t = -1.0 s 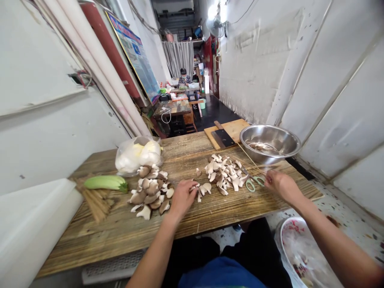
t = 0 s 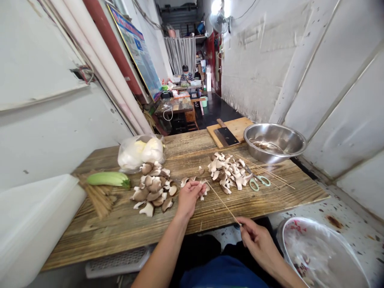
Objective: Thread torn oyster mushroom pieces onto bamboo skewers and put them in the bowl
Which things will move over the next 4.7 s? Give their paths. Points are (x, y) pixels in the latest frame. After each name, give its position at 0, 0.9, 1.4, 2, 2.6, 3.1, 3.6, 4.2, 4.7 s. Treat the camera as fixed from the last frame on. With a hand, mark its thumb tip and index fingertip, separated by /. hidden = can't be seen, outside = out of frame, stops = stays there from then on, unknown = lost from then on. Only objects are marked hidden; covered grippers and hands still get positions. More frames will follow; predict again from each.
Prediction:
small gray-capped mushroom piece: (202, 183) (204, 183) (205, 184) (207, 185) (210, 185) (211, 186) (213, 189) (221, 197) (232, 211)
left hand: (203, 184)/(200, 184) (202, 184)/(200, 183) (202, 185)/(201, 184) (206, 187)/(204, 186) (207, 188)/(206, 187) (209, 189)/(208, 188) (212, 191)/(211, 191) (219, 199)/(218, 200) (230, 214)/(230, 213)
right hand: (240, 228)/(234, 224) (239, 229)/(229, 217) (240, 231)/(230, 218) (237, 235)/(228, 220) (233, 226)/(225, 213) (233, 225)/(225, 213) (233, 223)/(225, 213) (232, 222)/(225, 218) (233, 218)/(232, 231)

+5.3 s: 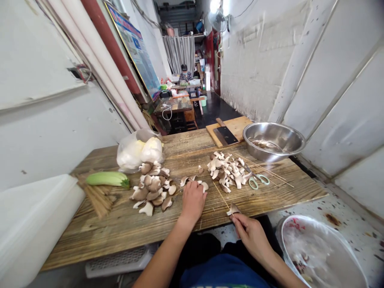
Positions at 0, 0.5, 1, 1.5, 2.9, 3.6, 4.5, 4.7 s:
bamboo skewer: (224, 200) (217, 203) (218, 204) (217, 205) (217, 205) (220, 201) (216, 199) (221, 206)
small gray-capped mushroom piece: (233, 210) (227, 215) (227, 213) (227, 215) (227, 214) (230, 211) (226, 204) (215, 195)
pale long mushroom piece: hidden (198, 186) (199, 182) (202, 185) (204, 189) stops
left hand: (206, 191)/(205, 191) (197, 183)/(197, 183) (198, 187)/(199, 186) (202, 188)/(203, 188) (199, 188)/(200, 187) (203, 191)/(202, 191) (226, 205)/(224, 210) (217, 195)/(216, 200)
right hand: (233, 218)/(231, 227) (229, 223)/(226, 231) (229, 222)/(226, 230) (229, 223)/(226, 231) (230, 224)/(223, 226) stops

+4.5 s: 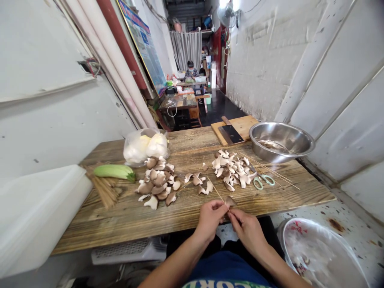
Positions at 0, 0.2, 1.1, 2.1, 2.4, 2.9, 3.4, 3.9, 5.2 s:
bamboo skewer: (220, 197) (224, 204) (225, 209) (222, 207) (223, 206) (224, 206) (224, 205) (222, 194) (227, 200)
small gray-capped mushroom piece: (230, 202) (220, 193) hidden hidden hidden hidden hidden hidden hidden
white-stemmed mushroom piece: (203, 190) (203, 190) (204, 191) (205, 185) (206, 184) (210, 187) (212, 191) (228, 204) (234, 217)
left hand: (230, 203)/(228, 208) (222, 192)/(220, 197) (202, 190)/(208, 190) (206, 188)/(206, 185) (207, 187)/(207, 184) (210, 189)/(210, 186) (213, 193)/(212, 191) (227, 204)/(227, 203) (205, 191)/(205, 192)
right hand: (230, 214)/(226, 221) (234, 219)/(229, 223) (239, 232)/(234, 235) (236, 229)/(228, 221) (237, 229)/(228, 220) (238, 229)/(229, 221) (237, 226)/(228, 222) (234, 214)/(228, 217) (241, 224)/(234, 224)

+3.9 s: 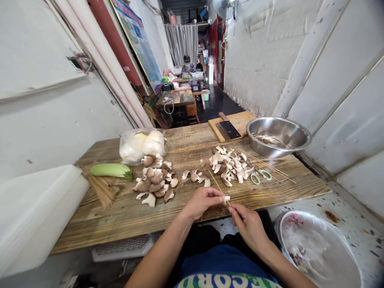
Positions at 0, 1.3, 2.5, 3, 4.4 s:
white-stemmed mushroom piece: (225, 199) (231, 212) (228, 212) (229, 210) (230, 204)
brown-capped mushroom piece: hidden (197, 186) (207, 178) (211, 179) (234, 195)
left hand: (224, 200)/(224, 198) (203, 188)/(203, 188) (206, 179)/(206, 179) (209, 181)/(209, 182) (201, 190)/(202, 188)
right hand: (231, 209)/(226, 212) (238, 219)/(231, 219) (235, 220)/(227, 218) (236, 219)/(227, 217) (237, 208)/(232, 211)

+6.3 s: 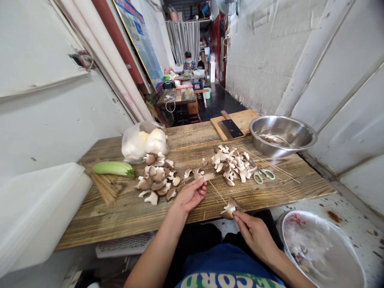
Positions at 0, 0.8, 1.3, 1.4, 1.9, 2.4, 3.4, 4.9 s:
bamboo skewer: (220, 195) (226, 189) stops
pale long mushroom piece: (208, 177) (208, 188) stops
thin mushroom sliver: (188, 173) hidden hidden hidden hidden hidden (205, 169) (187, 172)
left hand: (204, 180)/(204, 182) (199, 177)/(199, 168) (198, 179)/(196, 179) (199, 179)/(197, 179) (206, 183)/(206, 177) (194, 176)/(195, 173) (206, 169)/(205, 167) (200, 183)/(203, 180)
right hand: (237, 218)/(230, 220) (243, 215)/(236, 213) (241, 215)/(233, 215) (240, 215)/(233, 215) (240, 214)/(233, 212) (240, 214)/(233, 212) (241, 216)/(234, 215) (241, 213)/(235, 211)

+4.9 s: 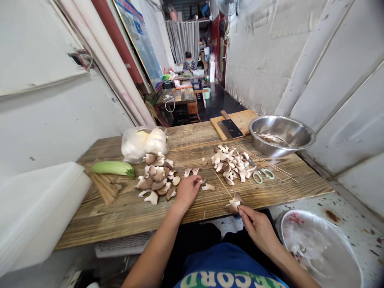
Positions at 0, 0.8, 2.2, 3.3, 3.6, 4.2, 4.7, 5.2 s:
bamboo skewer: (226, 189) (227, 189) (224, 189) (225, 189) (222, 188) (240, 191) (238, 189) (244, 190)
white-stemmed mushroom piece: (233, 206) (234, 207) (233, 207) (233, 207) (231, 206) (244, 205) (242, 204) (248, 205)
brown-capped mushroom piece: (237, 198) (238, 200) (237, 200) (238, 200) (235, 198) (249, 198) (247, 198) (253, 198)
thin mushroom sliver: (187, 172) (188, 172) (197, 171) (207, 167) (203, 168) hidden hidden hidden
left hand: (200, 182)/(202, 179) (186, 172)/(192, 166) (197, 173)/(197, 170) (205, 169)/(204, 170) (203, 170)/(202, 171) (218, 170)/(217, 169) (216, 172)/(217, 166) (225, 179)/(228, 177)
right hand: (241, 212)/(235, 210) (241, 213)/(235, 211) (241, 213)/(234, 213) (241, 213)/(235, 221) (238, 214)/(232, 216) (252, 212)/(246, 208) (250, 210)/(243, 207) (255, 211)/(249, 207)

